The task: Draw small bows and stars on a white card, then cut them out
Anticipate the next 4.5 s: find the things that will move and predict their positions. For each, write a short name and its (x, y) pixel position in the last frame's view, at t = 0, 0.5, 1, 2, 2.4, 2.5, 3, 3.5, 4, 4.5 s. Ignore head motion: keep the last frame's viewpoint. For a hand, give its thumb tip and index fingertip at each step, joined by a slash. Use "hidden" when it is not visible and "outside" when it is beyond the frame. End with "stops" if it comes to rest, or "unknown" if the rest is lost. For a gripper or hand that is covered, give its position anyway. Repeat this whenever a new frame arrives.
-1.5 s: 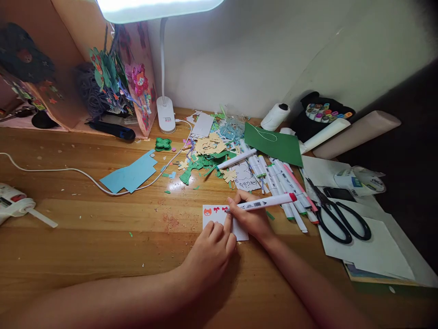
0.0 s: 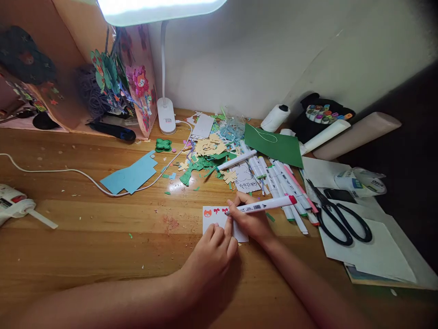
white marker with red cap: (264, 205) (277, 204) (287, 209) (265, 205) stops
left hand: (233, 258)/(228, 244) (230, 252)/(231, 237) stops
right hand: (228, 202)/(237, 213) (239, 191)/(245, 205) (246, 190)/(251, 192) (231, 200)/(243, 211) stops

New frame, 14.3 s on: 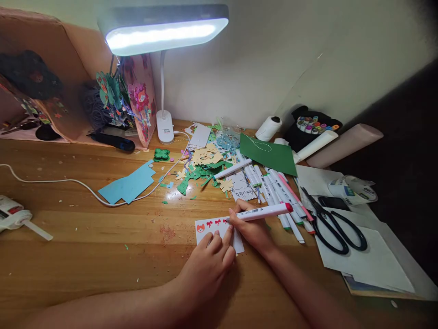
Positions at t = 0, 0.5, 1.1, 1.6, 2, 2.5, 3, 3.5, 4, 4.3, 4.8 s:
white marker with red cap: (261, 213) (260, 213) (279, 216) (270, 213) (260, 206) stops
right hand: (228, 211)/(238, 221) (228, 211)/(238, 221) (243, 203)/(249, 216) (230, 209)/(238, 215) (229, 207)/(240, 220) stops

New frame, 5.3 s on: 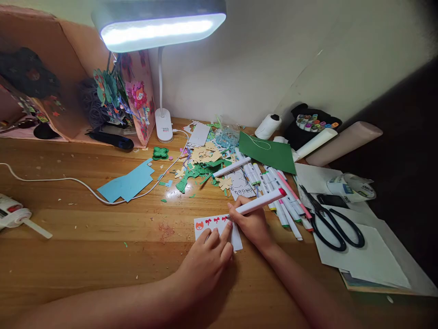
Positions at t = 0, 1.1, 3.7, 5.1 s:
white marker with red cap: (258, 203) (267, 201) (361, 312) (295, 205)
white card with red bows: (218, 234) (217, 233) (226, 250) (225, 241)
left hand: (225, 259)/(226, 250) (227, 256)/(226, 248) (278, 301)/(271, 269) (204, 224)/(204, 223)
right hand: (229, 205)/(239, 216) (236, 200)/(244, 214) (279, 295)/(273, 281) (299, 194)/(294, 186)

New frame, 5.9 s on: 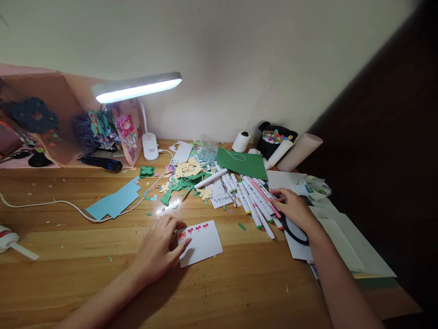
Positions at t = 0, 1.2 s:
right hand: (272, 198)/(270, 195) (288, 195)/(291, 206)

